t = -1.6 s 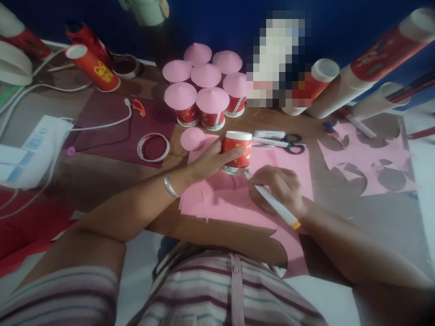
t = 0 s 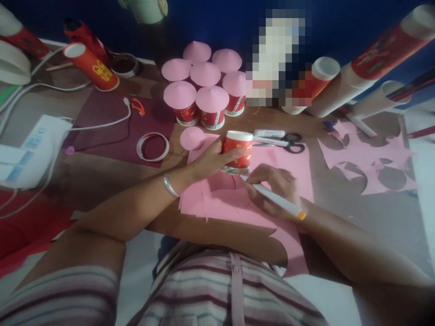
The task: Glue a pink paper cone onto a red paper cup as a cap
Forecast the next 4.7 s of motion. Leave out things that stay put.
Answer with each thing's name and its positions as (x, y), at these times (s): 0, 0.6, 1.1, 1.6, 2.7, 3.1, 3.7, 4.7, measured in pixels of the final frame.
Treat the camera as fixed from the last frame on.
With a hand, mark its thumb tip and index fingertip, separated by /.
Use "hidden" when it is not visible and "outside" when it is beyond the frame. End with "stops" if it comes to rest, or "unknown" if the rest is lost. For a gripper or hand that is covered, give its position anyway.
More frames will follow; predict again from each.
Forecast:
white pen with orange end: (275, 197) (277, 200) (276, 200) (277, 199) (278, 198) (278, 198) (276, 210) (273, 202)
right hand: (249, 182)/(250, 186) (250, 182)/(252, 186) (254, 180)/(253, 187) (254, 180)/(254, 187) (253, 180)/(254, 185) (251, 180)/(252, 185) (251, 188)/(251, 196) (249, 182)/(250, 189)

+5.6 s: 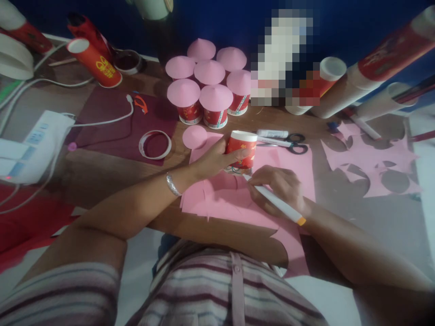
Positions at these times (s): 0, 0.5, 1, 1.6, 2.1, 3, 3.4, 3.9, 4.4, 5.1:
white pen with orange end: (276, 200) (276, 201) (278, 205) (277, 201) (282, 208) (271, 212) (280, 202) (278, 199) stops
left hand: (256, 151)/(245, 146) (254, 151)/(245, 145) (248, 149)/(243, 146) (255, 151)/(245, 146) (246, 145)/(245, 141) (252, 148)/(244, 141) (247, 148)/(244, 143) stops
right hand: (251, 181)/(253, 190) (252, 182)/(252, 190) (253, 185)/(254, 192) (252, 183)/(254, 189) (252, 190)/(254, 194) (245, 193)/(247, 203) (254, 182)/(254, 187) stops

